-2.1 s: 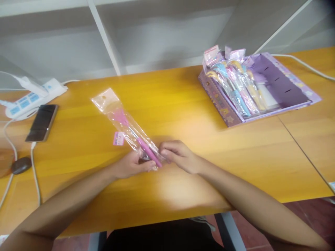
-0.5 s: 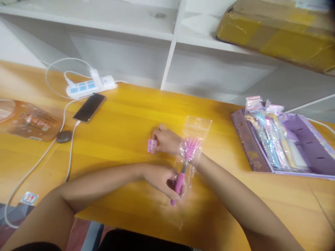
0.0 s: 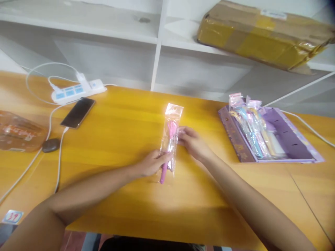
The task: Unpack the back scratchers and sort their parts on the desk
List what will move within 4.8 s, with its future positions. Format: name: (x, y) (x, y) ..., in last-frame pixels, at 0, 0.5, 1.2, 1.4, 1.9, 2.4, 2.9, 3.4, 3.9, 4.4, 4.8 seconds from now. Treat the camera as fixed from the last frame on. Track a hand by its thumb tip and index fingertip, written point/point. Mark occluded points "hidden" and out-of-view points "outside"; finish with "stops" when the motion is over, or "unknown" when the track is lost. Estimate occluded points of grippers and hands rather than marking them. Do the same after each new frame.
pink back scratcher in clear bag: (169, 145) (171, 155) (169, 181) (169, 182) (171, 182) (174, 180) (175, 179) (178, 176) (178, 177) stops
small pink label card: (181, 132) (184, 153) (193, 145) (184, 148) (178, 148) (187, 139) (191, 135) (193, 135) (190, 136) (186, 138) (185, 140)
left hand: (173, 153)/(172, 170) (180, 161)/(175, 172) (169, 142)/(164, 137) (169, 142)/(166, 138) (167, 148)/(168, 139) (169, 153)/(169, 139) (169, 153)/(180, 141) (169, 150)/(178, 138) stops
right hand: (174, 134)/(171, 133) (175, 150)/(171, 154) (183, 146)/(183, 142) (181, 155)/(176, 151) (173, 155)/(168, 149) (182, 143)/(180, 142) (187, 137)/(185, 142) (189, 140)/(187, 132) (187, 140)/(188, 136) (185, 141)/(183, 138) (184, 144)/(178, 139)

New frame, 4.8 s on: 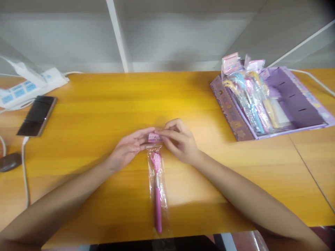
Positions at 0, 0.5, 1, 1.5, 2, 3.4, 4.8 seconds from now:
small pink label card: (154, 137) (155, 137) (154, 140) (153, 143) (154, 146) hidden hidden
left hand: (143, 147)/(155, 129) (142, 147)/(155, 127) (144, 147)/(153, 126) (154, 149)/(157, 139) (154, 148)/(155, 145) (140, 135)/(144, 133) (49, 115)/(19, 99)
right hand: (165, 136)/(154, 133) (166, 139)/(156, 133) (163, 136)/(161, 124) (161, 144)/(156, 144) (156, 147)/(153, 137) unknown

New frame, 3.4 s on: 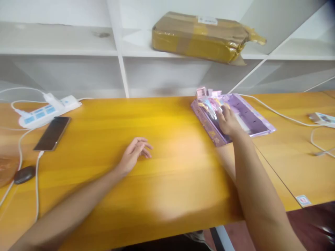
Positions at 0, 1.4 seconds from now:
left hand: (144, 143)/(146, 143) (68, 131)/(49, 119)

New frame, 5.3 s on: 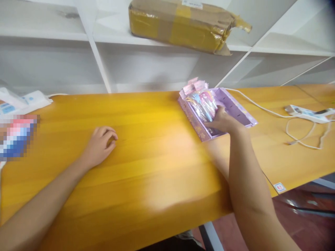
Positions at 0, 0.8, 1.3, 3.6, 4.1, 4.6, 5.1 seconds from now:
large bunch of packaged back scratchers: (202, 101) (236, 86) (291, 68) (140, 144) (137, 144) (117, 152) (84, 134)
small bunch of packaged back scratchers: hidden (200, 105) (200, 105) hidden (165, 126) hidden hidden
left hand: (114, 140)/(116, 140) (114, 141)/(116, 140) (114, 141)/(115, 140) (110, 138)/(115, 130) (99, 146)/(103, 143) (112, 171)/(95, 147) (78, 139)/(71, 120)
right hand: (201, 124)/(215, 107) (217, 113)/(231, 105) (226, 120)/(233, 105) unknown

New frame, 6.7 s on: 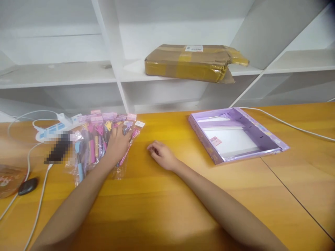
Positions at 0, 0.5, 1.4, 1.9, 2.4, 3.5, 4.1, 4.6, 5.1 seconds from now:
blue back scratcher in clear bag: hidden (123, 147) (136, 151) (143, 154) (165, 157) (195, 156) (190, 143) stops
pink back scratcher: (129, 145) (130, 146) (137, 160) (132, 161) (134, 163) (143, 169) (145, 175) stops
clear plastic bag: (129, 144) (130, 145) (139, 157) (134, 155) (135, 157) (143, 166) (143, 175) (142, 178) (141, 179)
small pink label card: (140, 124) (140, 124) (158, 131) (146, 123) (146, 125) (156, 136) (152, 140) (154, 142) (154, 144)
left hand: (126, 139)/(131, 133) (131, 141)/(127, 136) (145, 139)/(142, 156) (137, 138)/(128, 159) (137, 139)/(130, 160) (148, 153)/(158, 155) (151, 149)/(153, 146) (153, 156)/(154, 147) (152, 158)/(156, 148)
right hand: (153, 151)/(148, 151) (152, 152)/(147, 154) (154, 147)/(147, 136) (153, 150)/(149, 145) (169, 129)/(169, 132) (177, 139)/(183, 133) (154, 146)/(155, 139) (155, 146)/(154, 141) (163, 145)/(158, 146)

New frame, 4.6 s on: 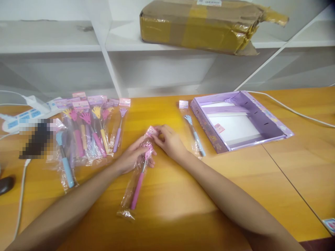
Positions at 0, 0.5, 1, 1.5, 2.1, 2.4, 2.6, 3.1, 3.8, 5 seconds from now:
pink back scratcher: (142, 172) (140, 171) (141, 171) (137, 172) (133, 165) (130, 158) (133, 160) (154, 168) (142, 167) (147, 153)
clear plastic bag: (139, 174) (137, 175) (137, 174) (135, 174) (136, 161) (129, 153) (132, 155) (156, 154) (196, 118) hidden
small pink label card: (152, 132) (152, 135) (153, 137) (155, 139) (168, 126) (152, 152) (149, 164) stops
left hand: (150, 148)/(152, 136) (150, 150)/(153, 138) (150, 151)/(154, 141) (150, 152)/(154, 144) (142, 150)/(148, 142) (132, 136)/(134, 141) (138, 138)/(140, 144) (143, 154)/(160, 163) (150, 172)/(151, 191) (149, 152)/(146, 161)
right hand: (153, 136)/(152, 131) (161, 134)/(156, 136) (157, 133)/(157, 132) (159, 132)/(159, 135) (171, 120)/(171, 127) (153, 142)/(155, 145) (150, 140)/(145, 140) (158, 127)/(157, 139) (209, 93)/(205, 98) unknown

